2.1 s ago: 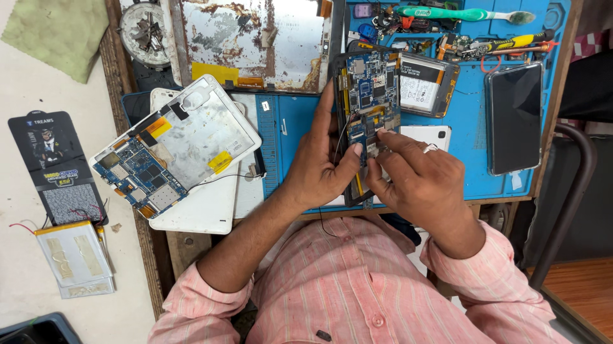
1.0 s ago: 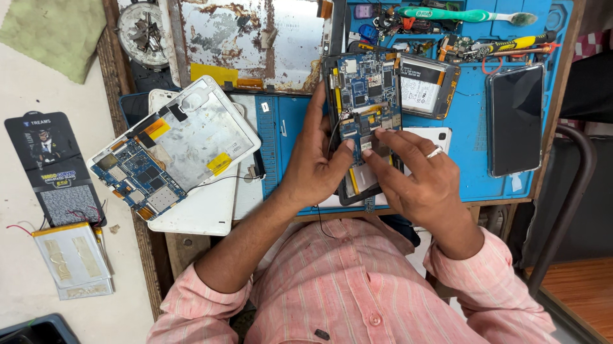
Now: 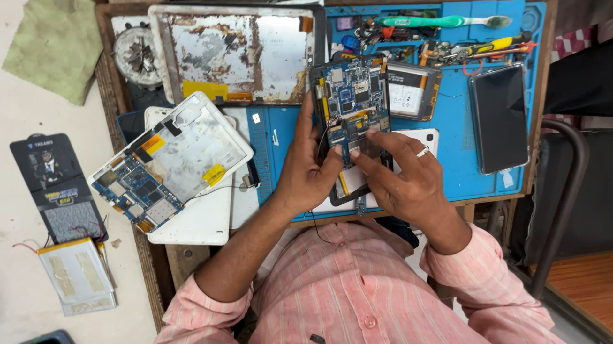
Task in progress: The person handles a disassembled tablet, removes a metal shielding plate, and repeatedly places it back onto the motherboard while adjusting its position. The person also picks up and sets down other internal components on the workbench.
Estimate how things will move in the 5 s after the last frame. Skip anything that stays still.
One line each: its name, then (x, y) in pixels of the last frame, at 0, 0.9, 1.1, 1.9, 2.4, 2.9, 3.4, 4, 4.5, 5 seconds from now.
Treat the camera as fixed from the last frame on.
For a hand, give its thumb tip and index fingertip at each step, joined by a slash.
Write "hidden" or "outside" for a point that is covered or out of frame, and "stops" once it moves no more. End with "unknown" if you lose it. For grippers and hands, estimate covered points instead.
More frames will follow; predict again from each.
opened black tablet with battery: (351, 124) (350, 131) (351, 130) (352, 125) (352, 123) (357, 123) (356, 124) (341, 127) (335, 117) (340, 116)
blue circuit board with metal shield: (356, 136) (358, 146) (356, 148) (358, 148) (356, 148) (358, 149) (361, 147) (349, 145) (347, 138) (353, 139)
blue tablet motherboard with black chips: (354, 86) (351, 91) (352, 91) (355, 91) (358, 93) (361, 95) (361, 91) (345, 89) (332, 82) (338, 79)
left hand: (336, 148)/(308, 94) (334, 146)/(306, 90) (345, 151)/(306, 91) (355, 159)/(307, 89) (356, 157)/(307, 90) (357, 157)/(306, 92) (358, 153)/(310, 90) (344, 144)/(298, 90) (340, 145)/(289, 90) (335, 158)/(289, 88)
right hand: (372, 167)/(358, 153) (387, 154)/(397, 119) (390, 158)/(400, 125) (388, 164)/(402, 133) (388, 163)/(399, 139) (387, 161)/(399, 138) (391, 157)/(401, 133) (385, 151)/(390, 130) (374, 160)/(384, 135) (388, 151)/(400, 136)

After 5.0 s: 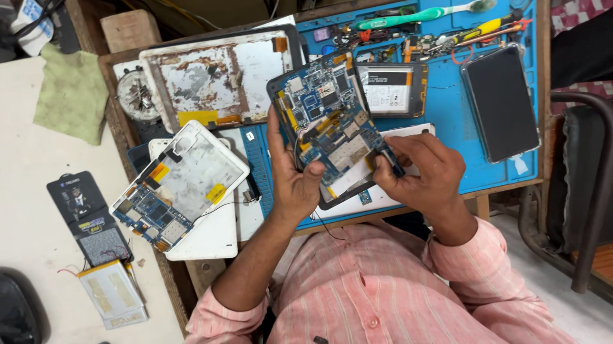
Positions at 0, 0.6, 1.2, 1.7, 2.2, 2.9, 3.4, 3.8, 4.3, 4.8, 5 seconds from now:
opened black tablet with battery: (324, 126) (326, 130) (331, 127) (326, 120) (333, 127) (329, 123) (324, 120) (325, 130) (327, 130) (340, 136) (341, 137)
blue circuit board with metal shield: (341, 146) (419, 57) (405, 56) stops
blue tablet motherboard with black chips: (316, 92) (321, 93) (325, 89) (319, 83) (328, 91) (321, 84) (318, 84) (340, 69) (328, 76) (350, 92) (353, 96)
left hand: (319, 169)/(275, 105) (330, 153)/(276, 105) (334, 156)/(278, 106) (327, 153)/(282, 108) (314, 146)/(286, 107) (315, 145)/(283, 105) (321, 149)/(280, 108) (323, 150)/(284, 109) (314, 146)/(284, 107) (313, 148)/(294, 108) (317, 149)/(297, 109)
right hand: (380, 153)/(389, 137) (452, 80)/(456, 71) (411, 112)/(434, 86) (337, 189)/(357, 138) (361, 165)/(380, 134) (347, 183)/(372, 138) (340, 183)/(358, 139) (349, 170)/(366, 132) (337, 183)/(363, 139) (386, 135)/(409, 88) (378, 134)/(399, 72)

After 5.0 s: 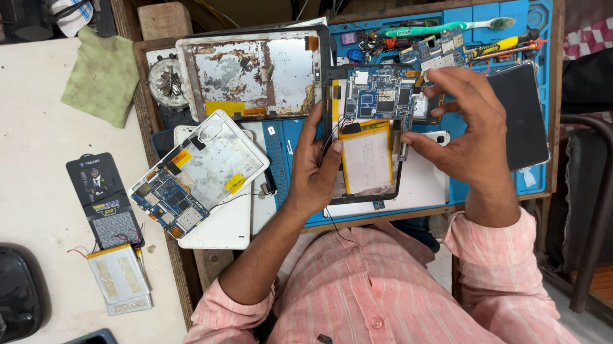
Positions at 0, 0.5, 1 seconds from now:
left hand: (339, 144)/(322, 104) (354, 151)/(330, 102) (343, 158)/(323, 103)
right hand: (400, 132)/(428, 73) (398, 121)/(418, 78) (411, 109)/(426, 79)

